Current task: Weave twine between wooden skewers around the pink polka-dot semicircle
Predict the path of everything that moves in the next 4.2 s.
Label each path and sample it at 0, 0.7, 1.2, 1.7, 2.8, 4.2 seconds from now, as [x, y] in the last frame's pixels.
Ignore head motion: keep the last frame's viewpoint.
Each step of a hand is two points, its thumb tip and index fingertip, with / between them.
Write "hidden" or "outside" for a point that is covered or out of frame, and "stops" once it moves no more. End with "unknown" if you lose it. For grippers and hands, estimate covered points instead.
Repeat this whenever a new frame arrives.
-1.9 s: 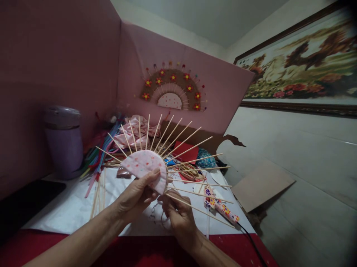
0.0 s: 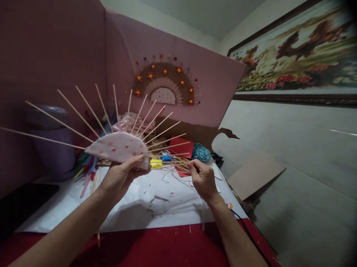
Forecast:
pink polka-dot semicircle with wooden skewers: [120, 148] [130, 153] [142, 158] [142, 159] [143, 161] [133, 155]
strand of brown twine: [180, 166] [179, 173] [172, 180] [173, 176] [173, 178] [187, 162]
left hand: [144, 157]/[143, 152] [150, 164]/[149, 160] [158, 171]/[160, 170] [157, 173]/[159, 172] [157, 173]/[159, 176] [149, 166]/[148, 163]
right hand: [190, 164]/[187, 169] [195, 163]/[193, 164] [188, 163]/[186, 167] [188, 162]/[187, 165] [188, 165]/[186, 167] [201, 159]/[200, 162]

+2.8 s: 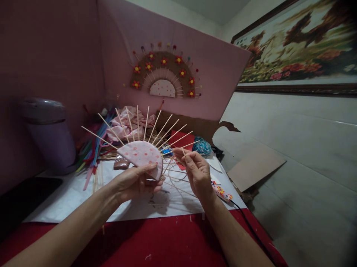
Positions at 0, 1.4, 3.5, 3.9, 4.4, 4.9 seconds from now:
pink polka-dot semicircle with wooden skewers: [143, 155] [133, 149] [151, 163] [148, 162] [150, 154] [155, 141]
strand of brown twine: [173, 171] [187, 155] [176, 152] [178, 150] [173, 142] [181, 121]
left hand: [157, 167]/[159, 170] [148, 160]/[147, 157] [157, 172]/[158, 168] [157, 170]/[159, 167] [162, 159]/[163, 158] [169, 143]/[169, 140]
right hand: [188, 158]/[185, 160] [200, 152]/[200, 155] [183, 141]/[182, 144] [188, 141]/[184, 142] [168, 215]/[160, 191] [174, 183]/[171, 158]

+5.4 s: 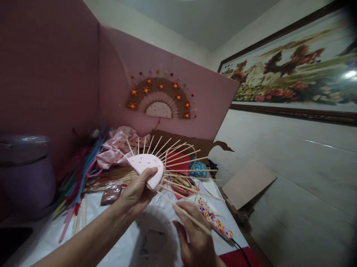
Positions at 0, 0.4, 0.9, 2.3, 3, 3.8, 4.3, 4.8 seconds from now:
pink polka-dot semicircle with wooden skewers: [147, 165] [138, 176] [127, 184] [129, 187] [132, 190] [130, 188] [134, 191] [134, 193]
strand of brown twine: [176, 150] [181, 195] [182, 198] [184, 200] [166, 199] [182, 198] [178, 203] [158, 203]
left hand: [158, 171]/[158, 166] [148, 184]/[148, 177] [135, 192]/[137, 188] [136, 195]/[138, 188] [140, 199]/[142, 193] [137, 196]/[139, 190] [139, 201]/[144, 197] [139, 200]/[143, 199]
right hand: [181, 223]/[174, 208] [217, 163]/[196, 166] [195, 184]/[198, 193] [198, 185]/[198, 188] [170, 195]/[169, 205] [205, 186]/[209, 192] [181, 199]/[183, 205] [165, 205]/[165, 210]

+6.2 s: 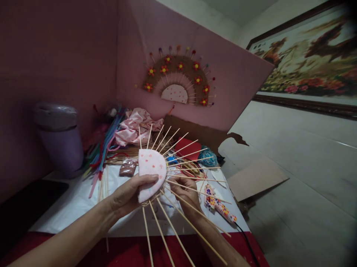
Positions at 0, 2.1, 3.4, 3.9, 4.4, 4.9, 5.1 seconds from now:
pink polka-dot semicircle with wooden skewers: [152, 170] [150, 168] [170, 176] [173, 175] [165, 172] [164, 174] [164, 175]
strand of brown twine: [167, 185] [199, 214] [187, 204] [191, 200] [180, 188] stops
left hand: [158, 179]/[162, 178] [155, 173]/[159, 174] [176, 183]/[180, 190] [177, 180]/[181, 185] [168, 175]/[172, 179] [166, 178]/[172, 182] [168, 180]/[173, 185]
right hand: [170, 179]/[170, 185] [235, 228]/[240, 239] [193, 203]/[191, 212] [196, 198]/[193, 204] [185, 189]/[182, 191] [185, 190]/[182, 189] [187, 191]/[182, 192]

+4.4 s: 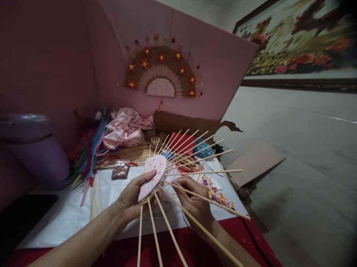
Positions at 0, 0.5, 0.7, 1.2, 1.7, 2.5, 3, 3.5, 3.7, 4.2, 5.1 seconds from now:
pink polka-dot semicircle with wooden skewers: [154, 171] [153, 173] [154, 174] [152, 174] [147, 174] [144, 189] [143, 196] [145, 194] [147, 192] [148, 188] [144, 169]
strand of brown twine: [170, 185] [168, 186] [169, 187] [171, 193] [171, 193] [174, 196] [173, 199] [173, 197] [175, 194] [177, 194] [179, 198]
left hand: [157, 173]/[162, 177] [156, 177]/[162, 179] [157, 178]/[163, 183] [158, 181]/[163, 185] [157, 184]/[163, 186] [152, 211]/[161, 202] [157, 212]/[164, 204] [156, 210]/[159, 208] [155, 215]/[162, 206] [158, 210]/[165, 201] [155, 175]/[156, 170]
right hand: [174, 185]/[171, 187] [173, 186]/[171, 186] [175, 187]/[171, 189] [177, 191]/[174, 195] [176, 191]/[175, 200] [175, 198]/[177, 205] [174, 200]/[175, 205] [173, 198]/[175, 204] [172, 197]/[174, 203] [172, 196]/[175, 203] [186, 189]/[187, 197]

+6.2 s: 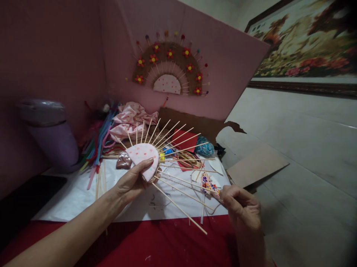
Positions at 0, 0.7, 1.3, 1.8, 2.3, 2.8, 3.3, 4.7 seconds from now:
pink polka-dot semicircle with wooden skewers: [144, 157] [145, 159] [151, 162] [150, 162] [146, 160] [147, 159] [146, 159] [144, 158]
strand of brown twine: [198, 190] [195, 183] [190, 179] [174, 172] [171, 191] [182, 194] [177, 201] hidden
left hand: [153, 163]/[153, 158] [154, 162]/[155, 160] [159, 166]/[164, 171] [158, 166]/[163, 167] [156, 163]/[161, 167] [157, 163]/[160, 165] stops
right hand: [225, 196]/[230, 207] [213, 186]/[216, 194] [200, 174]/[203, 176] [175, 192]/[172, 173] [179, 197]/[177, 201] [186, 204]/[184, 204] [182, 214]/[182, 219] unknown

